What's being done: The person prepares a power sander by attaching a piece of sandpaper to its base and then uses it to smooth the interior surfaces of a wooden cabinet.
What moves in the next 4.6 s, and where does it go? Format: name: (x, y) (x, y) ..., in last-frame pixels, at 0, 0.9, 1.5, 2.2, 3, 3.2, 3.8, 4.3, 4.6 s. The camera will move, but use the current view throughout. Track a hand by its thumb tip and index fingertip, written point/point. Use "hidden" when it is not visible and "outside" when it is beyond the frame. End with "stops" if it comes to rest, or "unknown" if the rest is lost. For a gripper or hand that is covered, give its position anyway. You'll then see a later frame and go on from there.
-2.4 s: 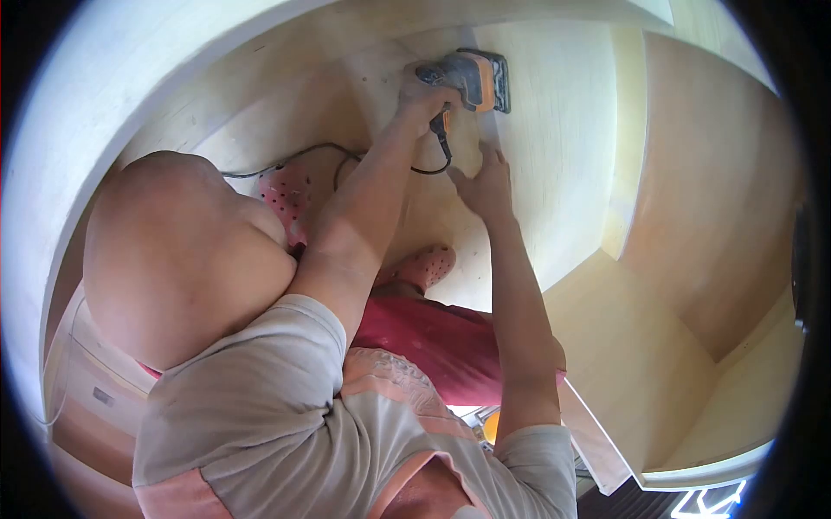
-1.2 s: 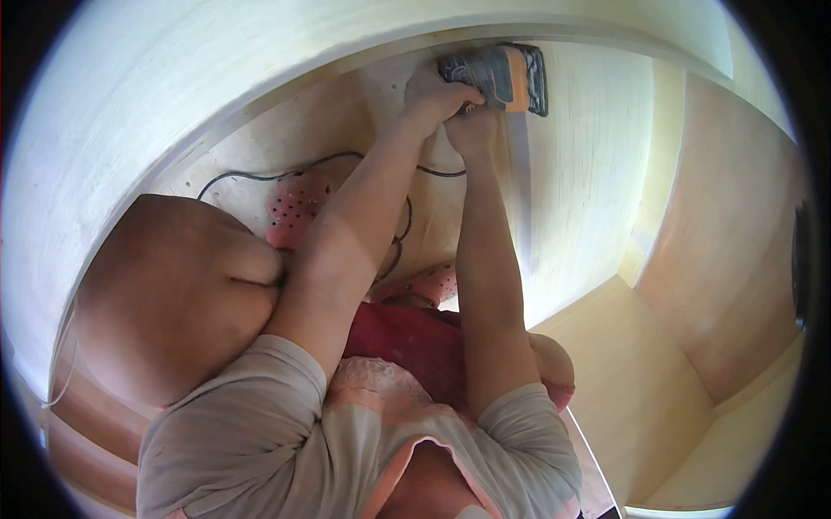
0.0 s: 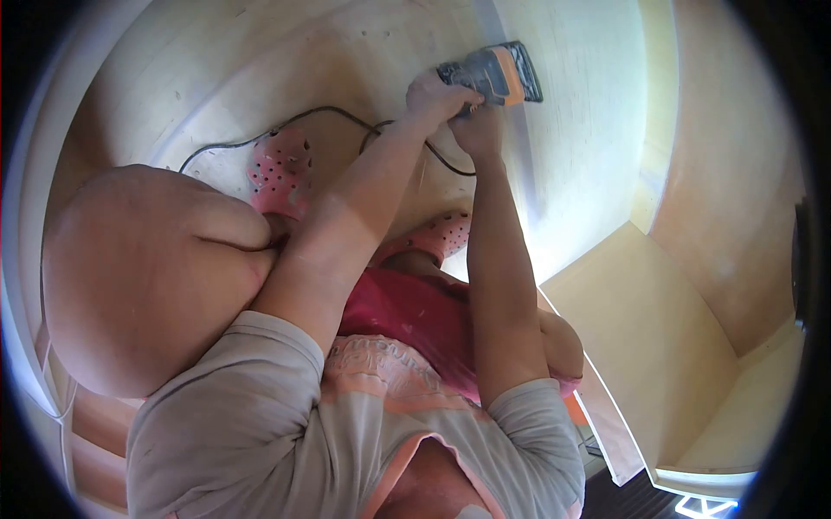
grey and orange power sander: (496, 75) (503, 121) (485, 49) (509, 126) (500, 80) (495, 74) (492, 76) (493, 65) (510, 124)
left hand: (477, 103)/(458, 92) (487, 151)/(461, 139) (464, 71)/(439, 68) (489, 158)/(468, 147) (481, 107)/(453, 94) (480, 105)/(455, 96) (476, 102)/(454, 98) (477, 58)/(465, 63) (493, 140)/(469, 139)
right hand: (447, 110)/(458, 97) (464, 155)/(470, 145) (440, 88)/(451, 81) (473, 164)/(478, 154) (449, 116)/(465, 107) (449, 108)/(463, 101) (448, 108)/(463, 103) (440, 91)/(457, 91) (465, 162)/(480, 155)

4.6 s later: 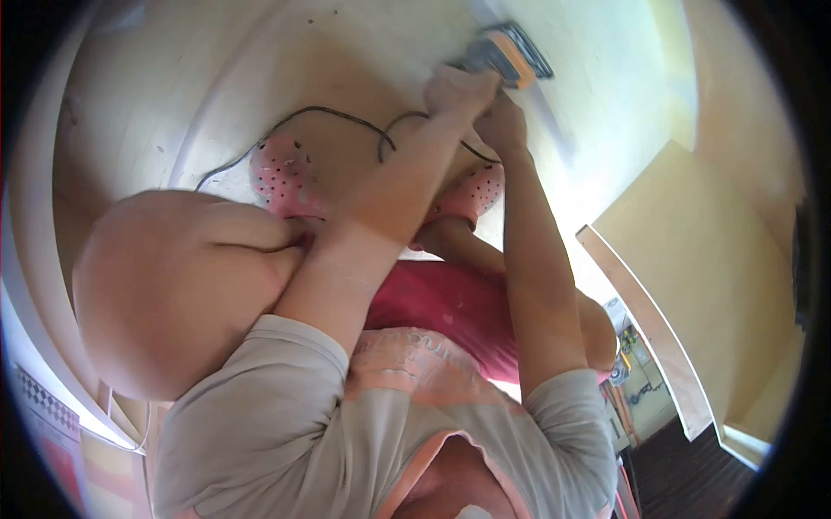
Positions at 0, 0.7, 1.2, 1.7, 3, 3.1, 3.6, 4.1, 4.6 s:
grey and orange power sander: (504, 57) (490, 57) (491, 53) (498, 104) (533, 130) (535, 132) (486, 47) (541, 140) (540, 138)
left hand: (489, 80)/(464, 85) (472, 86)/(443, 77) (497, 93)/(444, 44) (459, 143)/(467, 98) (454, 158)/(478, 99) (460, 171)/(491, 113) (420, 188)/(446, 124) (431, 147)/(450, 107) (467, 133)/(489, 92)
right hand: (470, 109)/(485, 98) (461, 108)/(473, 96) (494, 95)/(464, 68) (487, 121)/(477, 100) (532, 130)/(525, 117) (534, 132)/(527, 118) (465, 57)/(462, 47) (532, 151)/(524, 133) (530, 150)/(522, 132)

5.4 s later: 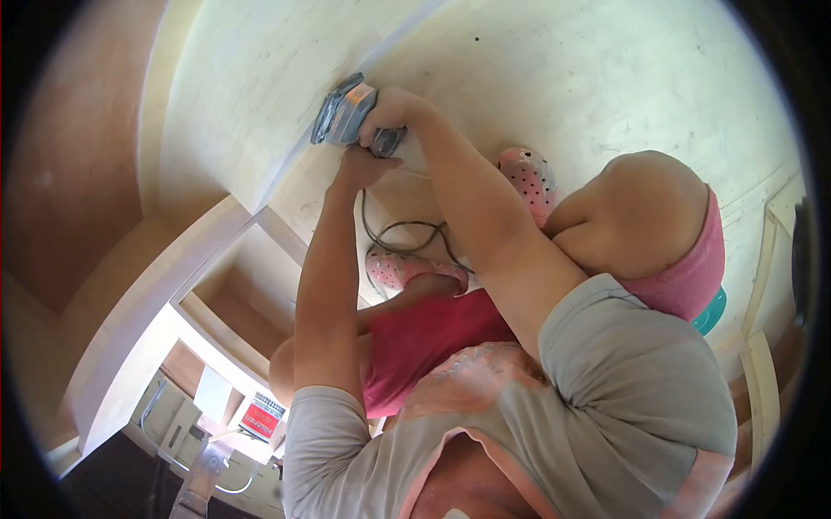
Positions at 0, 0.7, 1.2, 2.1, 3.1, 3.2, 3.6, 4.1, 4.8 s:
grey and orange power sander: (352, 115) (371, 90) (415, 46) (417, 34) outside outside outside outside outside
black power cord: (403, 237) (403, 237) (403, 237) (353, 226) (375, 206) (377, 207) (374, 211) (387, 196) (389, 195)
left hand: (398, 161)/(379, 146) (402, 139)/(393, 128) (270, 197)/(259, 183) (379, 262)/(353, 242) (344, 238)/(347, 234) (346, 239)/(346, 236) (342, 251)/(340, 245) (351, 234)/(349, 227) (357, 237)/(353, 228)
right hand: (366, 143)/(368, 129) (378, 126)/(417, 92) (416, 77)/(457, 57) (421, 70)/(458, 47) (480, 24)/(511, 8) (476, 22)/(507, 7) (478, 25)/(510, 7) outside (508, 7)/outside

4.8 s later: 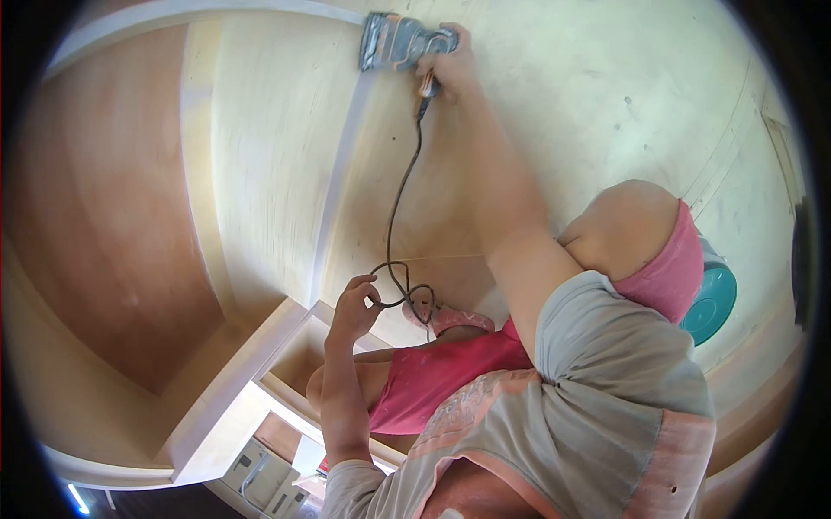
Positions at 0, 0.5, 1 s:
grey and orange power sander: (401, 44) (396, 57) (385, 50)
left hand: (381, 305)/(375, 300) (384, 289)/(380, 283) (384, 294)/(379, 288)
right hand: (422, 68)/(443, 26) (413, 83)/(437, 46) (404, 76)/(430, 37)

